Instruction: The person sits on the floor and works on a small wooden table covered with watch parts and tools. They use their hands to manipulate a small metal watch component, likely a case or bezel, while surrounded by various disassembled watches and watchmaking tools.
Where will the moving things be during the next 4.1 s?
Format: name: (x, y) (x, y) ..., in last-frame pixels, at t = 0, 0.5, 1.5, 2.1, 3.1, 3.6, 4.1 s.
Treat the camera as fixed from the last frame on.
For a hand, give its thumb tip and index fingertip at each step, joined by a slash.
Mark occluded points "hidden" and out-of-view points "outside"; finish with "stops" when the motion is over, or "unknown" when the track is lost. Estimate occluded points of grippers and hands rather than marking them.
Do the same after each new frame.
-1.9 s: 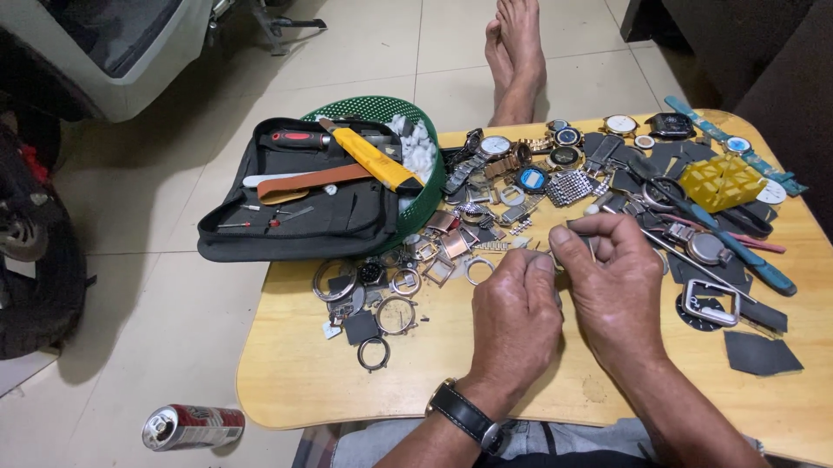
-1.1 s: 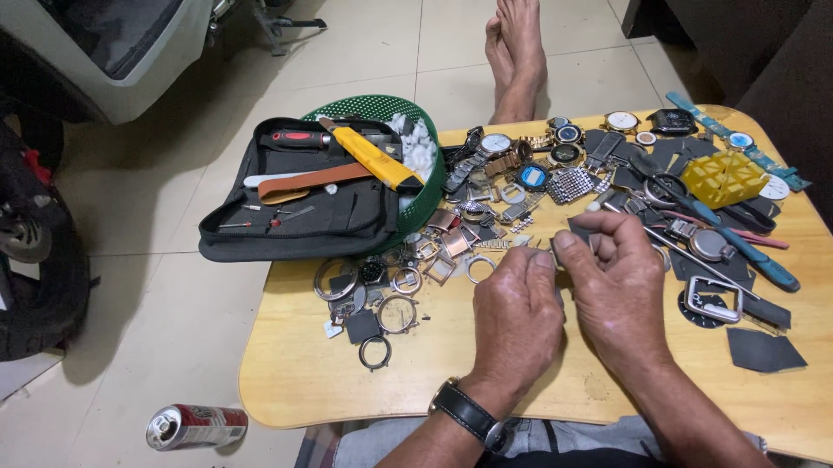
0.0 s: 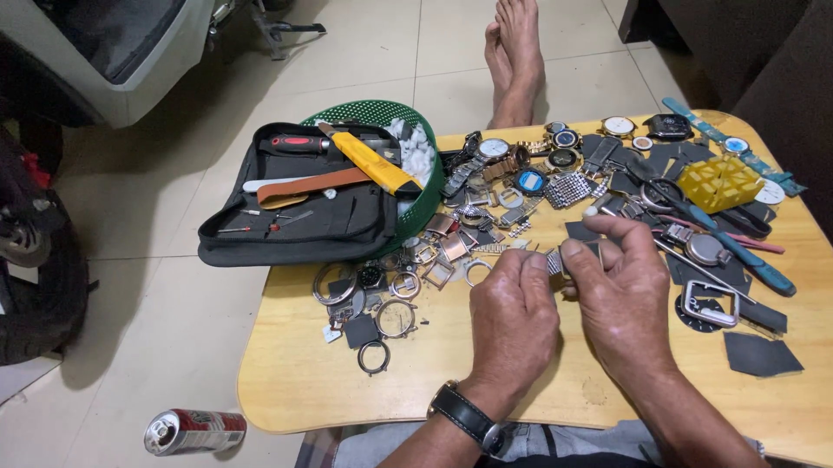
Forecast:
small dark gray sandpaper piece: (584, 241) (584, 243) (574, 252) (576, 251) (577, 243) (562, 250) (577, 241)
right hand: (569, 252)/(587, 225) (564, 257)/(583, 228) (556, 258)/(568, 230) (558, 258)/(570, 227) (559, 249)/(567, 230) (549, 258)/(560, 227) (558, 246)/(571, 226)

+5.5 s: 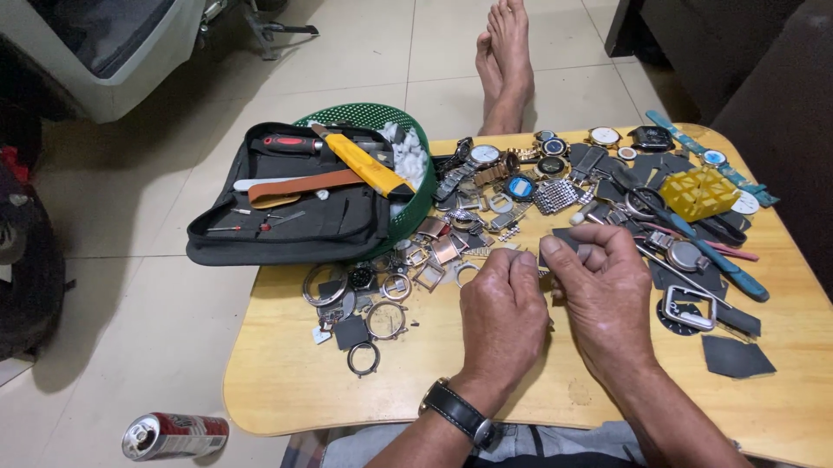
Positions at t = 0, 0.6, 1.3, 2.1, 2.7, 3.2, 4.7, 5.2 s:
right hand: (551, 248)/(571, 232) (548, 253)/(562, 233) (552, 252)/(570, 236) (551, 253)/(569, 235) (559, 249)/(573, 233) (548, 263)/(561, 240) (537, 255)/(552, 231) (539, 249)/(549, 234)

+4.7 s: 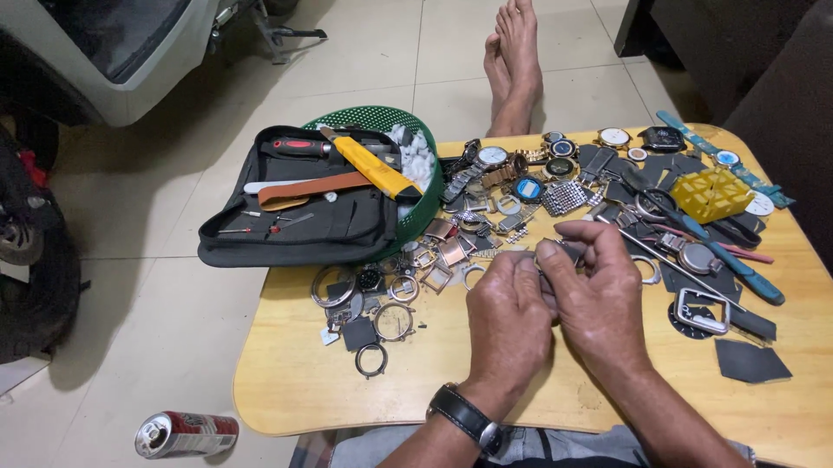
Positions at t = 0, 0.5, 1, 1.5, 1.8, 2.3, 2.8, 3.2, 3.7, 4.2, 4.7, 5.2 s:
small dark gray sandpaper piece: (568, 251) (573, 251) (584, 243) (575, 247) (585, 245) (577, 247) (573, 240) (577, 239) (564, 249) (549, 282) (579, 245) (574, 238)
right hand: (544, 255)/(559, 231) (546, 249)/(555, 234) (560, 242)/(571, 228) (552, 252)/(566, 230) (563, 246)/(576, 231) (557, 242)/(580, 224) (557, 242)/(578, 226) (560, 242)/(581, 224) (562, 245)/(570, 231) (553, 260)/(561, 225) (558, 250)/(570, 227) (562, 252)/(573, 230)

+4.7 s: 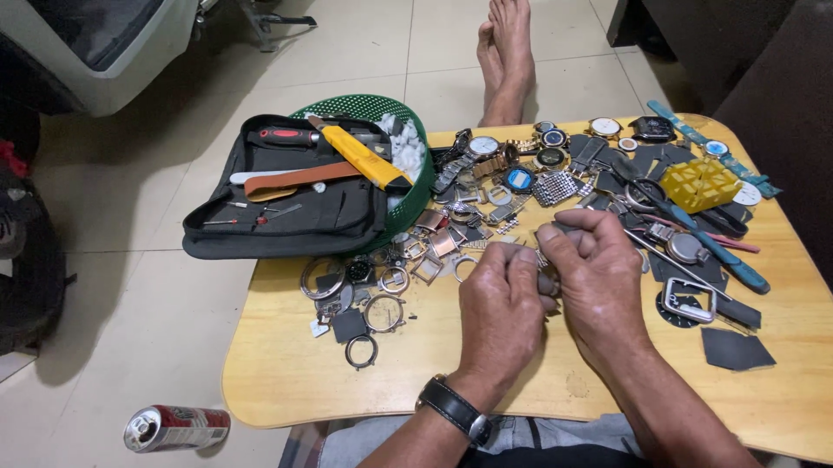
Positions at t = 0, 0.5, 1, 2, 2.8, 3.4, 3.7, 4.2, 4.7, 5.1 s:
silver metal link watch band: (541, 261) (538, 256) (523, 251) (545, 255) (538, 259) (526, 258) (534, 260) (527, 255) stops
small dark gray sandpaper piece: (566, 234) (561, 228) (538, 263) (557, 239) (563, 235) (545, 257) (563, 239) (561, 239) stops
left hand: (533, 257)/(541, 266) (526, 254)/(532, 266) (512, 245)/(519, 255) (532, 255)/(544, 260) (526, 254)/(539, 269) (514, 247)/(526, 260) (528, 254)/(538, 266) (517, 249)/(531, 266) stops
right hand: (546, 239)/(558, 216) (549, 241)/(561, 220) (541, 244)/(543, 234) (555, 230)/(560, 221) (543, 239)/(555, 219) (531, 258)/(542, 236) (544, 244)/(552, 226) (539, 241)/(554, 236) (536, 234)/(548, 220) (536, 239)/(549, 219)

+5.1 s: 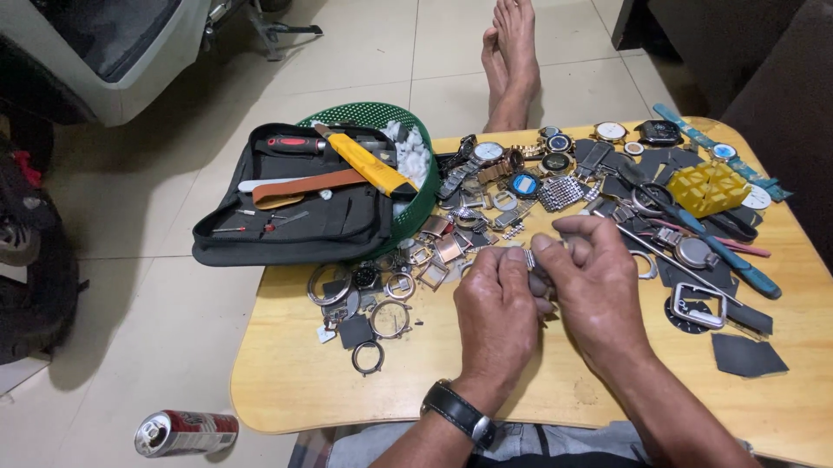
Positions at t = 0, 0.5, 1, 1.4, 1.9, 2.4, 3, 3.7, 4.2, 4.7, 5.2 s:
silver metal link watch band: (530, 260) (532, 266) (535, 265) (535, 267) (547, 266) (540, 254) (545, 250) (538, 270) (533, 270) (536, 265) (543, 275)
small dark gray sandpaper piece: (561, 244) (538, 271) (555, 257) (553, 249) (567, 242) (542, 272) (538, 274) (568, 247) (539, 278) (559, 253) (563, 247)
left hand: (522, 253)/(533, 269) (521, 255)/(535, 282) (525, 255)/(537, 273) (524, 251)/(536, 275) (540, 259)/(549, 284) (526, 254)/(533, 279) (520, 257)/(536, 282) (529, 265)/(540, 287) (522, 258)/(534, 278) (526, 256)/(537, 282) (535, 262)/(541, 288)
right hand: (541, 245)/(554, 225) (535, 248)/(540, 241) (543, 258)/(553, 228) (539, 257)/(545, 241) (551, 247)/(561, 232) (546, 261)/(553, 233) (537, 253)/(547, 231) (541, 241)/(552, 231) (537, 261)/(522, 246) (542, 259)/(546, 238) (544, 253)/(549, 230)

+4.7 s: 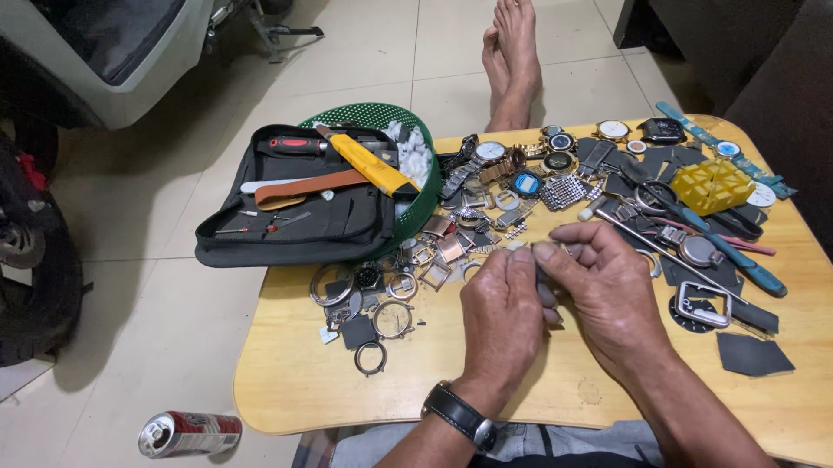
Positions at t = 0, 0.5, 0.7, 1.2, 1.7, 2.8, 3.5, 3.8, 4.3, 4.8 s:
small dark gray sandpaper piece: (562, 251) (566, 244) (546, 278) (543, 279) (561, 249) (564, 255) (574, 232) (548, 274) (551, 261) (572, 244)
right hand: (545, 257)/(549, 236) (547, 251)/(552, 228) (546, 257)/(553, 236) (545, 259)/(553, 231) (558, 246)/(562, 228) (553, 257)/(560, 231) (559, 250)/(564, 228) (550, 257)/(552, 227) (541, 259)/(550, 223) (548, 251)/(558, 220)

